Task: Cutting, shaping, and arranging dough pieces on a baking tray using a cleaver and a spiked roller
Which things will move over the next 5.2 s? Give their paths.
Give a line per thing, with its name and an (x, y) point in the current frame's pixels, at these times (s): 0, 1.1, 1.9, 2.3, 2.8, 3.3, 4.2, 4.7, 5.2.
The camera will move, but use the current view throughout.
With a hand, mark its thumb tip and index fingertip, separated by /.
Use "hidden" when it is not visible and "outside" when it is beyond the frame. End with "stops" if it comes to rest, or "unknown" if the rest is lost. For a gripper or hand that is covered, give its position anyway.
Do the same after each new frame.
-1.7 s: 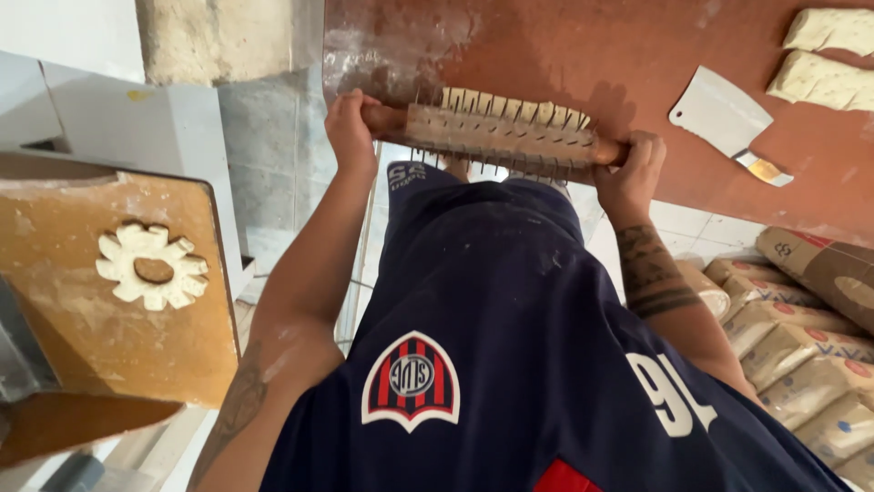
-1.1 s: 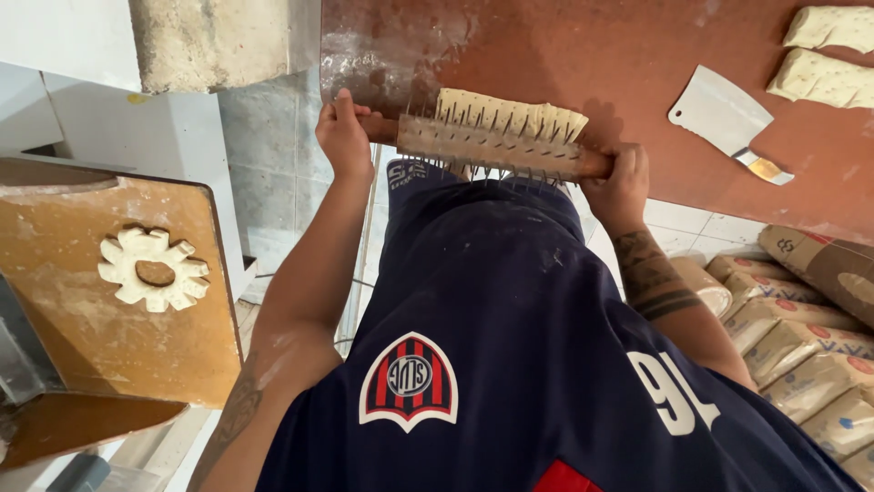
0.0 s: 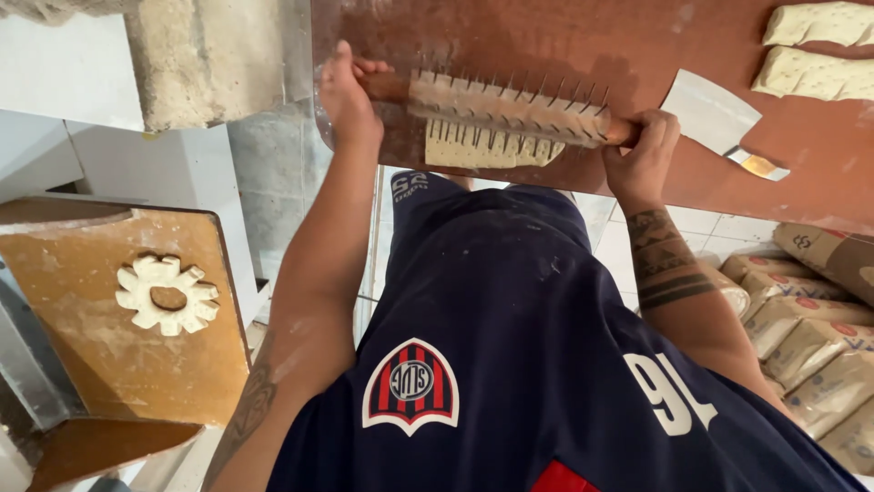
spiked wooden roller: (505, 108) (578, 24) outside stops
metal cleaver: (714, 116) (714, 116) (723, 114) (715, 114) (709, 120) (472, 160) (456, 166) (485, 168) (522, 164)
flat dough strip: (492, 148) (492, 148) (495, 138) (507, 126) (487, 123) (488, 116) stops
left hand: (343, 46)/(357, 70) outside (458, 129)/(435, 127) (489, 102)/(468, 92) (435, 151)/(424, 132) (468, 169)/(424, 153) (506, 166)/(452, 154) (523, 176)/(472, 155) (531, 176)/(477, 157)
right hand: (625, 145)/(635, 123) (717, 60)/(750, 25) (719, 154)/(744, 131) (735, 165)/(760, 141) (724, 169)/(738, 154) (531, 169)/(494, 149) (504, 170)/(459, 151) (541, 172)/(498, 152) (578, 172)/(541, 153)

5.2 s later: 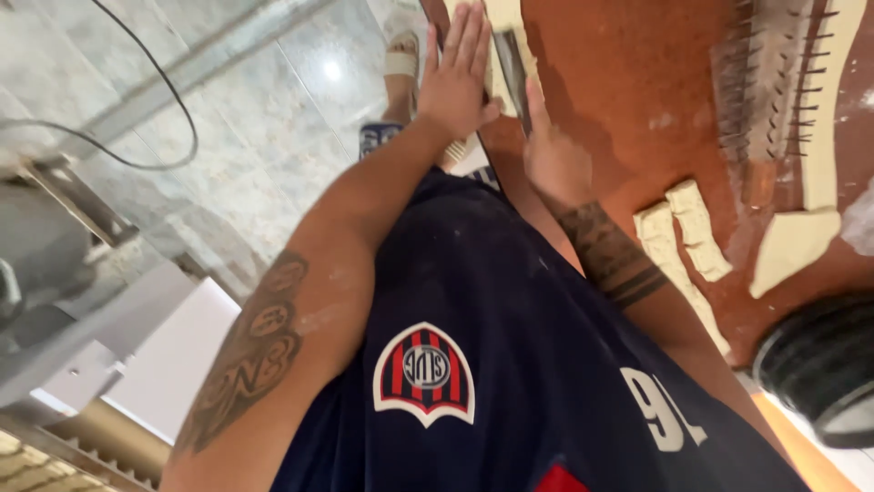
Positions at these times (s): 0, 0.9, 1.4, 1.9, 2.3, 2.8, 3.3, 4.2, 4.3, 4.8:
metal cleaver: (513, 75) (623, 140) (573, 125) outside outside outside outside (516, 35) (525, 34) (523, 69)
left hand: (500, 102)/(489, 24) outside outside outside outside outside outside (482, 7)/outside (476, 12)/outside (493, 61)/(535, 44)
right hand: (533, 139)/(533, 87) (590, 192)/(612, 165) (520, 157)/(516, 157) (435, 32)/(503, 11) (424, 9)/outside (452, 23)/(522, 10) (432, 24)/(500, 9) (460, 58)/(522, 53) (475, 64)/(540, 56) (469, 97)/(527, 90)

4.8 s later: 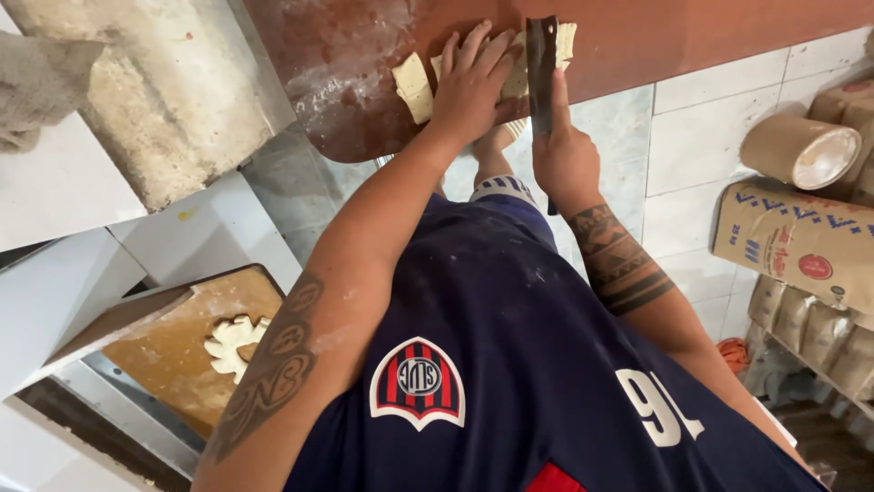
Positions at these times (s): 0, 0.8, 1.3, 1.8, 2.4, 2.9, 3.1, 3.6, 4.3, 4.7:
metal cleaver: (541, 72) (573, 62) (566, 29) outside outside outside stops
stack of dough squares: hidden hidden hidden hidden (434, 98) (463, 76) (477, 66) (463, 66) (441, 69) (494, 53)
triangular dough piece: hidden hidden hidden (583, 33) (583, 33) (574, 44) (548, 47) (561, 45) (579, 42) (579, 42)
left hand: (517, 91)/(518, 46) (541, 81)/(544, 39) (526, 85)/(534, 53) (421, 120)/(414, 92) (430, 105)/(414, 90) (473, 101)/(461, 69) (470, 93)/(463, 37) (479, 84)/(447, 83) (448, 60)/(428, 67) (507, 51)/(475, 66)
right hand: (545, 132)/(563, 74) (576, 129)/(596, 62) (567, 88)/(595, 12) (684, 39)/outside outside (566, 42)/(553, 24) (544, 59)/(531, 40) (539, 63)/(527, 48) (587, 53)/(574, 43) (613, 37)/(600, 25)

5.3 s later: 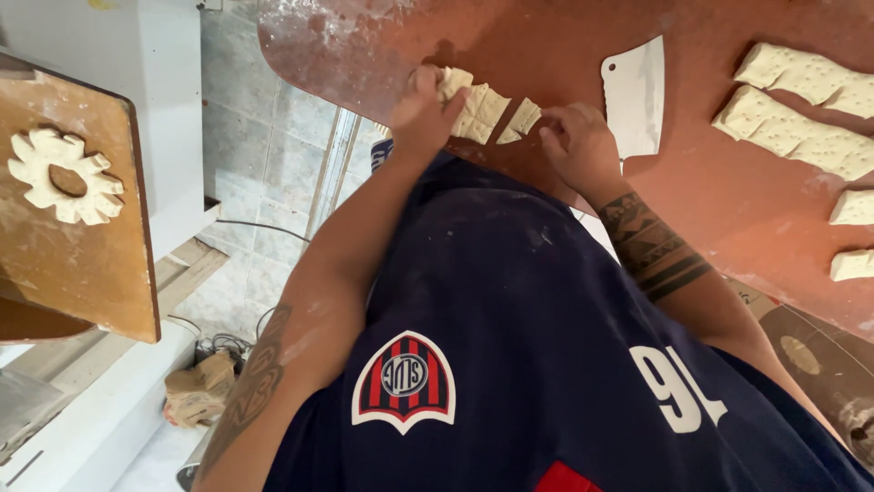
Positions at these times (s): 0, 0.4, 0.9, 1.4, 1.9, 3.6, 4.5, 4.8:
stack of dough squares: (453, 86) (401, 90) (324, 205) (252, 261) (187, 316) outside outside outside
small dough square: hidden hidden (456, 130) (487, 32) (194, 247) hidden outside outside
left hand: (466, 88)/(438, 82) (398, 76)/(398, 60) (314, 196)/(321, 175) (237, 253)/(246, 235) (166, 316)/(165, 292) outside outside outside
right hand: (546, 131)/(545, 113) (511, 122)/(507, 103) (460, 138)/(459, 114) (469, 39)/(482, 28) (184, 252)/(176, 239) outside outside outside

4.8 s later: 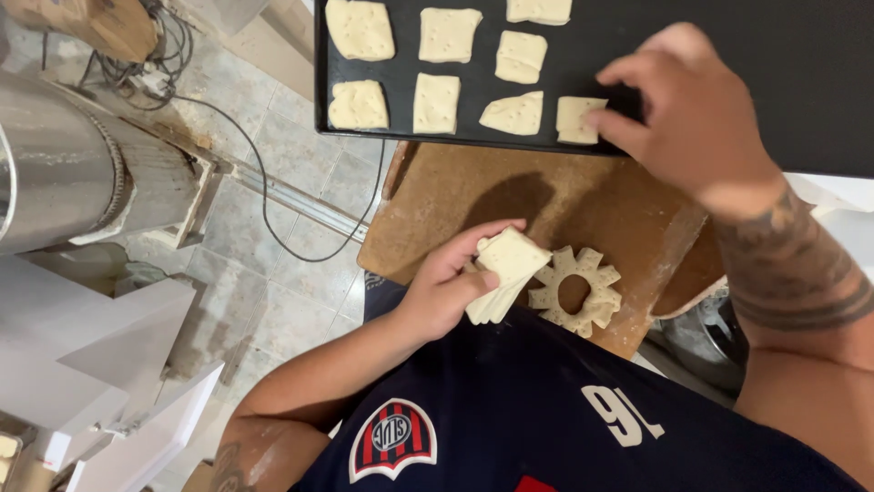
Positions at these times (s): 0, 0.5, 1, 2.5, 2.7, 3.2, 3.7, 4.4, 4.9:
stack of dough squares: (507, 272) (505, 253) (508, 248) (512, 236) (513, 217) (504, 241) (500, 175) (503, 165) (511, 167)
small dough square: hidden (554, 256) (593, 62) stops
left hand: (497, 280)/(515, 226) (494, 239)/(514, 197) (504, 242)/(512, 195) (505, 223)/(511, 196) (505, 208)/(507, 188) (510, 211)/(522, 194) (495, 177)/(500, 128) (493, 143)/(489, 111) (496, 136)/(496, 118)
right hand: (589, 119)/(601, 95) (557, 260)/(557, 233) (600, 57)/(617, 46) outside/(653, 27) (551, 191)/(549, 174) outside (565, 83)/(571, 81) unknown

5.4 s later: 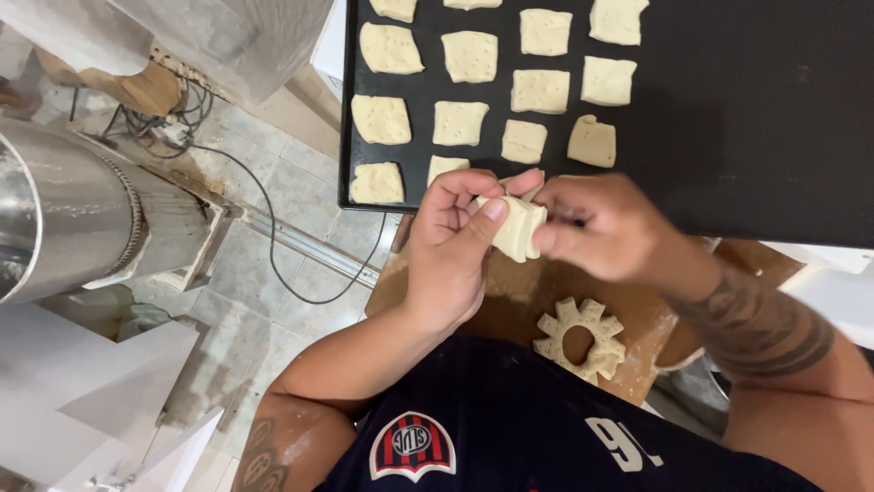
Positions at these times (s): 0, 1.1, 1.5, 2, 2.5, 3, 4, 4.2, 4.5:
stack of dough squares: (515, 227) (494, 197) hidden hidden hidden hidden hidden hidden hidden
left hand: (505, 201)/(492, 184) (487, 188)/(473, 176) (506, 175)/(486, 126) (421, 225)/(412, 197) (394, 271)/(393, 258) (569, 401)/(571, 400) outside outside outside

